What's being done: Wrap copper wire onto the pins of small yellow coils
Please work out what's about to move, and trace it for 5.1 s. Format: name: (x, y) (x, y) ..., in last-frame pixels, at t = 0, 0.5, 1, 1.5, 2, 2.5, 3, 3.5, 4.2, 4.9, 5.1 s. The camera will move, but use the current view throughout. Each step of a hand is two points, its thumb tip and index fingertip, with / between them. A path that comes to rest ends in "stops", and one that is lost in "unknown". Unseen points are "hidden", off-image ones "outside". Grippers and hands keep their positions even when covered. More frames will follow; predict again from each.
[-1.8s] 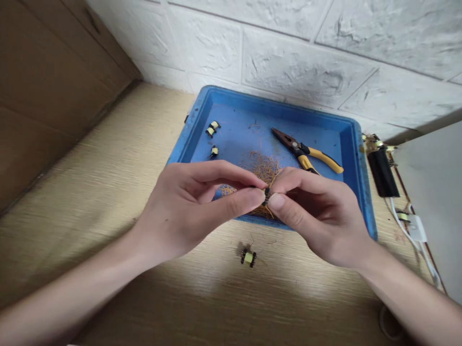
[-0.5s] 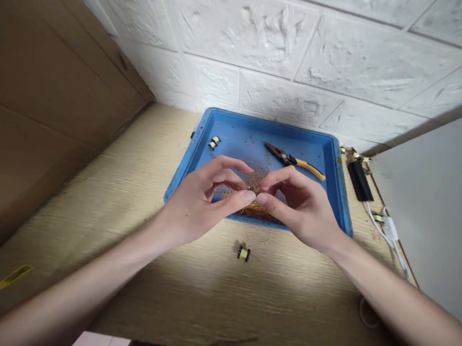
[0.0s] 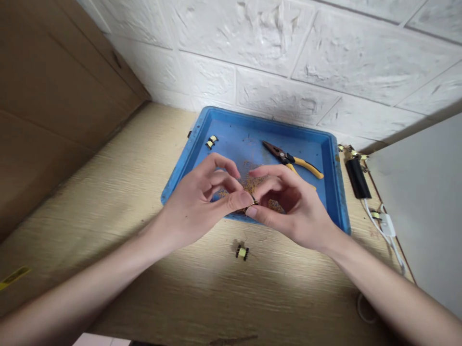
left hand: (257, 198)/(236, 182) (252, 192)/(250, 194) (253, 206)/(250, 195) (251, 205)/(247, 198) (251, 203)/(245, 196) (250, 206)/(249, 197) (249, 207)/(249, 199) (247, 205)/(254, 197) (245, 203)/(250, 202) (242, 199)/(247, 203) (243, 201)/(248, 205)
right hand: (246, 217)/(251, 179) (246, 215)/(255, 172) (249, 206)/(260, 201) (247, 208)/(262, 204) (252, 204)/(260, 203) (254, 205)/(263, 205) (255, 206)/(265, 205) (252, 205)/(266, 204) (248, 210)/(263, 206) (247, 214)/(261, 208) (245, 216)/(261, 209)

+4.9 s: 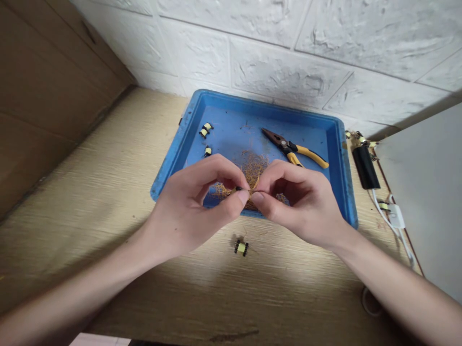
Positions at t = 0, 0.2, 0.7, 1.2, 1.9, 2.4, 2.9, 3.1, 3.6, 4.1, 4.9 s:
left hand: (239, 192)/(244, 197) (240, 194)/(245, 199) (242, 195)/(247, 198) (244, 195)/(246, 197) (242, 193)/(243, 198) (242, 191)/(244, 196) (246, 193)/(247, 193) (245, 193)/(247, 195) (248, 180)/(240, 180) (247, 177)/(243, 183) (251, 177)/(245, 183)
right hand: (244, 208)/(260, 202) (242, 211)/(260, 203) (243, 214)/(263, 203) (239, 214)/(261, 200) (248, 196)/(258, 201) (242, 205)/(260, 202) (245, 205)/(261, 184) (245, 200)/(264, 195) (248, 197)/(264, 195) (248, 200)/(266, 191) (248, 187)/(254, 202)

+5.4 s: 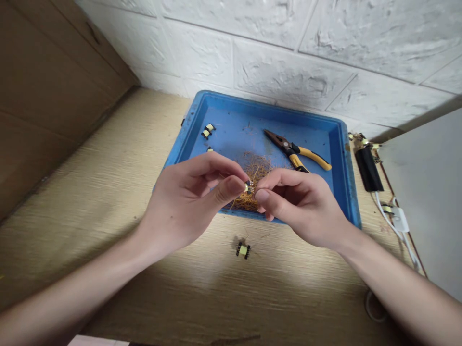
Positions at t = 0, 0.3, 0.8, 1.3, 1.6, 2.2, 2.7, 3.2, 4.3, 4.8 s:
small yellow coil with black pinned ends and copper wire leads: (247, 186) (248, 181) (246, 183) (242, 178) (244, 181) (245, 183) (243, 178) (246, 186) (247, 189) (250, 191)
left hand: (257, 180)/(246, 185) (257, 186)/(253, 182) (250, 188)/(254, 183) (248, 183)/(250, 175) (247, 186)/(252, 181) (247, 187)/(251, 186) (247, 182)/(248, 179) (250, 191)/(249, 187) (258, 194)/(252, 189) (261, 194)/(259, 190)
right hand: (250, 202)/(257, 207) (252, 197)/(261, 202) (252, 189)/(258, 203) (261, 185)/(251, 198) (265, 175)/(251, 201) (259, 179)/(254, 205) (255, 183)/(261, 208) (262, 182)/(265, 210) (252, 206)/(260, 208) (253, 212)/(264, 209)

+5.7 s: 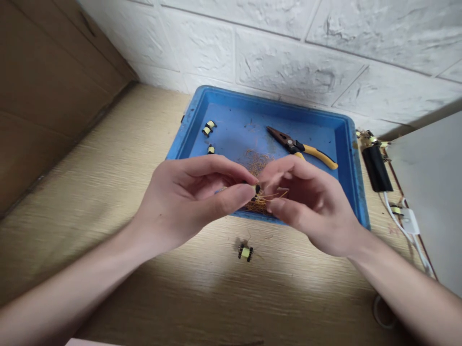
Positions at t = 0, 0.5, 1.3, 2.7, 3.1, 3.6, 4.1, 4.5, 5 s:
small yellow coil with black pinned ends and copper wire leads: (255, 189) (254, 190) (251, 182) (255, 186) (254, 185) (255, 184) (252, 181) (249, 181) (252, 185)
left hand: (257, 190)/(257, 189) (258, 192)/(257, 182) (258, 187)/(245, 175) (254, 186)/(249, 180) (255, 184)/(250, 180) (256, 183)/(251, 182) (251, 177)/(247, 176) (247, 175)/(243, 175) (251, 178)/(247, 178)
right hand: (266, 207)/(267, 188) (254, 205)/(274, 202) (254, 198)/(260, 203) (254, 194)/(264, 203) (258, 193)/(259, 207) (259, 190)/(257, 211) (260, 193)/(253, 187) (254, 201)/(256, 199) (258, 192)/(265, 207)

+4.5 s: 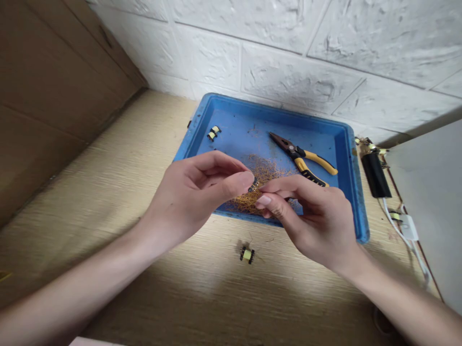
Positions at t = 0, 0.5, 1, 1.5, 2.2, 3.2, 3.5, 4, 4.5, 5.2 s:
small yellow coil with black pinned ends and copper wire leads: (252, 185) (255, 188) (254, 189) (256, 191) (257, 192) (256, 190) (257, 193) (260, 193) (262, 200) (261, 195)
left hand: (250, 179)/(247, 178) (254, 182)/(251, 181) (252, 183)/(251, 181) (258, 186)/(255, 185) (258, 186)/(252, 166) (258, 187)/(250, 168) (261, 191)/(252, 170) (263, 192)/(250, 173) (260, 200)/(254, 173) (259, 199)/(249, 174)
right hand: (257, 203)/(259, 202) (261, 195)/(267, 209) (259, 198)/(258, 202) (258, 198)/(261, 205) (263, 196)/(265, 206) (260, 201)/(259, 204) (263, 198)/(263, 207) (263, 199)/(270, 210) (262, 205)/(269, 211) (263, 204)/(271, 207)

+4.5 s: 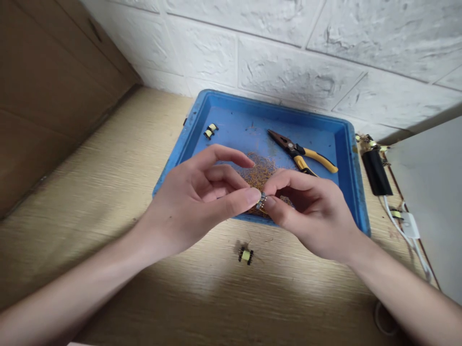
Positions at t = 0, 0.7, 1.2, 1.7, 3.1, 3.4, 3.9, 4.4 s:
small yellow coil with black pinned ends and copper wire leads: (260, 200) (260, 194) (259, 194) (258, 193) (261, 206) (258, 205) (253, 202) (247, 198)
left hand: (258, 199)/(252, 172) (257, 199)/(246, 172) (260, 190)/(247, 173) (255, 191)/(251, 172) (239, 202)/(263, 213) (241, 195)/(256, 203) (238, 188)/(255, 198) (249, 191)/(255, 201)
right hand: (260, 205)/(268, 211) (262, 203)/(270, 207) (260, 200)/(265, 202) (260, 201)/(267, 205) (252, 223)/(263, 212) (251, 213)/(258, 210) (255, 199)/(257, 207) (258, 197)/(259, 210)

